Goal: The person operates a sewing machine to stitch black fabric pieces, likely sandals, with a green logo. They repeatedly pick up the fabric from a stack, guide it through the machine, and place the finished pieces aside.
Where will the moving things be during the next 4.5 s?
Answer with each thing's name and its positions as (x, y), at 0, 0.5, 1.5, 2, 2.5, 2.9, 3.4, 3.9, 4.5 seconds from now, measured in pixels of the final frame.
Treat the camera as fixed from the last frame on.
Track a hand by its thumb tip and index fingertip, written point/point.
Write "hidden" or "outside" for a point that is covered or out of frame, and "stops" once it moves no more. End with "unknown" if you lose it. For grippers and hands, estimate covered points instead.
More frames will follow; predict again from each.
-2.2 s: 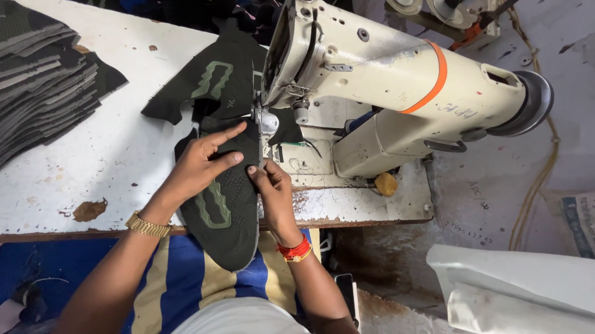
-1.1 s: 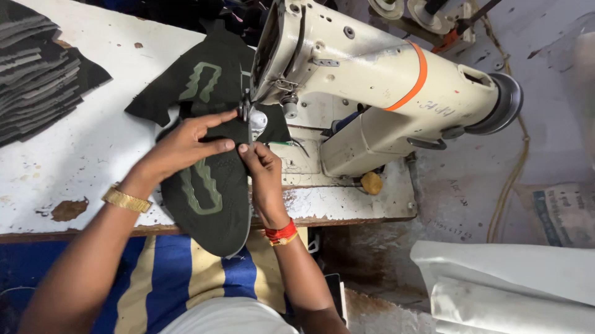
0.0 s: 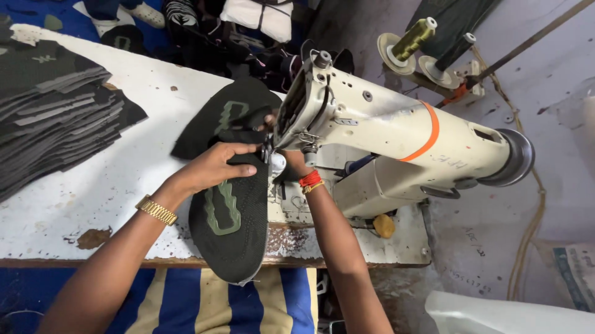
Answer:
black shoe upper with green logo: (228, 113) (254, 117) (270, 123) stops
black shoe upper with green logo: (229, 209) (234, 210) (245, 212) (234, 218) (227, 214) (227, 194) (231, 158) (221, 129) (192, 178)
left hand: (254, 173)/(258, 148) (259, 174)/(262, 149) (260, 174)/(262, 147) (247, 190)/(258, 148) (245, 186)/(261, 152) (248, 167)/(261, 134) (247, 132)/(259, 103) (231, 103)/(236, 75) (180, 179)/(175, 140)
right hand: (267, 133)/(265, 121) (295, 154)/(293, 151) (295, 196)/(280, 195) (260, 233)/(255, 221) (251, 259)/(246, 254) (253, 234)/(247, 233) (263, 193)/(259, 199) (257, 174)/(253, 184) (259, 171)/(258, 186)

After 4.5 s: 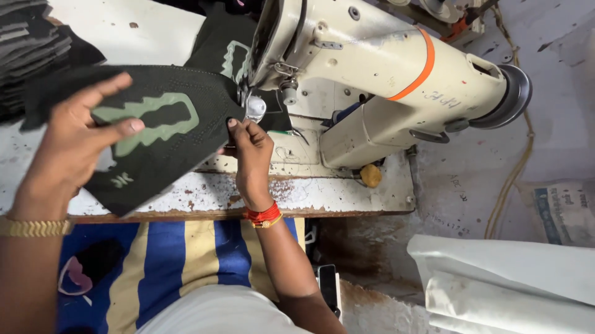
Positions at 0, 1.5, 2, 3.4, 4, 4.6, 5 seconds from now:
black shoe upper with green logo: (149, 122) (193, 59) (188, 38) (211, 73) stops
black shoe upper with green logo: hidden hidden hidden outside outside (84, 185) (152, 213)
left hand: (139, 127)/(130, 81) (225, 91)/(188, 31) (222, 66)/(180, 4) outside unknown
right hand: (234, 121)/(233, 138) (400, 158)/(426, 138) (392, 164)/(410, 148) (261, 222)/(259, 200) (256, 218)/(255, 199) (199, 202)/(182, 194) (191, 196)/(184, 192)

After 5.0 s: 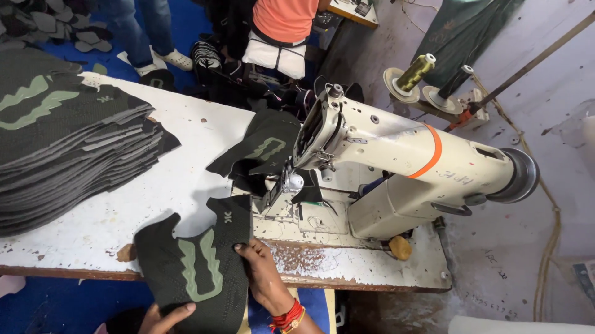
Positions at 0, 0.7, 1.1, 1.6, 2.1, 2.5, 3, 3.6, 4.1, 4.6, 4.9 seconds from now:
black shoe upper with green logo: (260, 150) (260, 150) (260, 150) (260, 150) (260, 150) (260, 150) (253, 142) (302, 151) stops
black shoe upper with green logo: (199, 264) (249, 268) (249, 244) (248, 237) (250, 235) (248, 225) (248, 219) (248, 216) (242, 211) (248, 172) (247, 153)
left hand: (188, 306)/(178, 278) (263, 241)/(262, 201) (270, 214)/(271, 185) (272, 200)/(272, 172) (274, 198)/(277, 170) (273, 186)/(274, 167) (273, 181)/(277, 164) (263, 204)/(274, 162) (259, 193)/(274, 164) (260, 157)/(269, 137) (258, 138)/(269, 113)
right hand: (237, 248)/(231, 245) (276, 246)/(267, 244) (279, 225)/(274, 227) (282, 210)/(284, 219) (281, 203)/(278, 207) (310, 189)/(306, 184) (281, 166)/(281, 161) (288, 214)/(276, 208) (278, 238)/(271, 227) (282, 209)/(276, 205) (281, 195)/(276, 202)

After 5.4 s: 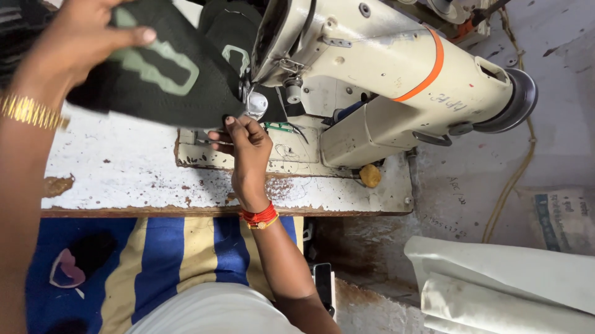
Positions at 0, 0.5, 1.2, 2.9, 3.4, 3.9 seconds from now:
black shoe upper with green logo: (156, 67) (155, 136) (192, 108) (213, 57) (206, 60) (206, 60)
left hand: (155, 43)/(149, 13) (151, 135)/(127, 95) (221, 144)/(193, 88) (181, 59)/(169, 29) unknown
right hand: (232, 120)/(226, 124) (235, 126)/(229, 120) (237, 151)/(229, 147) (241, 183)/(245, 157) (244, 185)/(244, 164) (200, 193)/(195, 170)

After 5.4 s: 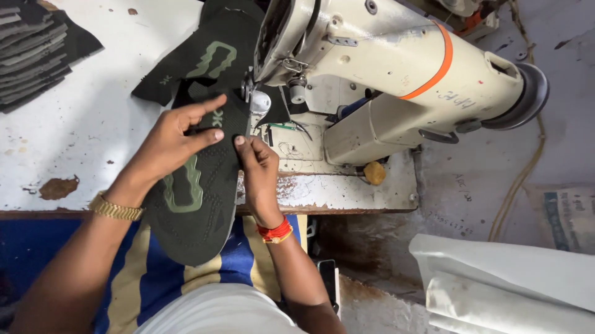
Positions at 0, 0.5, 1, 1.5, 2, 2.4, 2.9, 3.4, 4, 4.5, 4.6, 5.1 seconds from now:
black shoe upper with green logo: (210, 61) (210, 61) (203, 56) (229, 43) (229, 43) (229, 43) (229, 43) (229, 43) (229, 43) (229, 43) (229, 43) hidden
black shoe upper with green logo: (193, 181) (196, 166) (201, 164) (200, 157) (193, 154) (192, 120) (190, 77) (158, 57) (145, 131) (178, 120) (180, 112) (186, 57)
left hand: (222, 139)/(224, 100) (230, 124)/(236, 87) (230, 120)/(232, 90) (213, 135)/(227, 75) (205, 132)/(224, 86) (207, 94)/(223, 56) (200, 56)/(214, 20) (150, 33)/(127, 33) (150, 152)/(135, 100) (200, 147)/(177, 106) (204, 138)/(175, 92) (225, 106)/(193, 38)
right hand: (239, 142)/(236, 156) (249, 126)/(240, 126) (251, 85)/(249, 71) (271, 136)/(266, 126) (237, 139)/(232, 119) (235, 160)/(229, 145) (236, 136)/(228, 143) (229, 114)/(223, 126) (233, 114)/(231, 130) (239, 146)/(238, 159) (239, 144)/(236, 155) (303, 133)/(309, 124)

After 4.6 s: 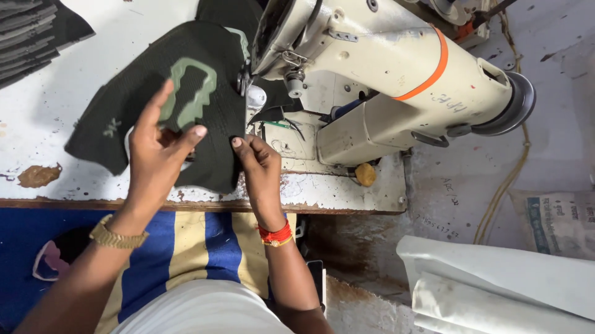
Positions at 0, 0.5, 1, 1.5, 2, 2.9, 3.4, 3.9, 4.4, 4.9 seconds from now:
black shoe upper with green logo: (178, 102) (187, 48) (184, 20) (184, 15) (209, 48) stops
black shoe upper with green logo: hidden hidden hidden hidden outside outside (122, 181) (191, 193) (193, 180) (191, 163)
left hand: (201, 130)/(173, 83) (223, 100)/(195, 31) (223, 60)/outside (225, 53)/outside (122, 43)/(95, 1) outside (130, 237)/(112, 207) (218, 155)/(219, 110) (223, 135)/(224, 94) (229, 117)/(236, 84)
right hand: (236, 139)/(232, 150) (300, 132)/(307, 122) (409, 158)/(433, 136) (412, 155)/(435, 135) (234, 179)/(238, 155) (214, 184)/(214, 162) (177, 147)/(166, 148) (234, 160)/(232, 175) (238, 141)/(233, 151) (240, 123)/(232, 133)

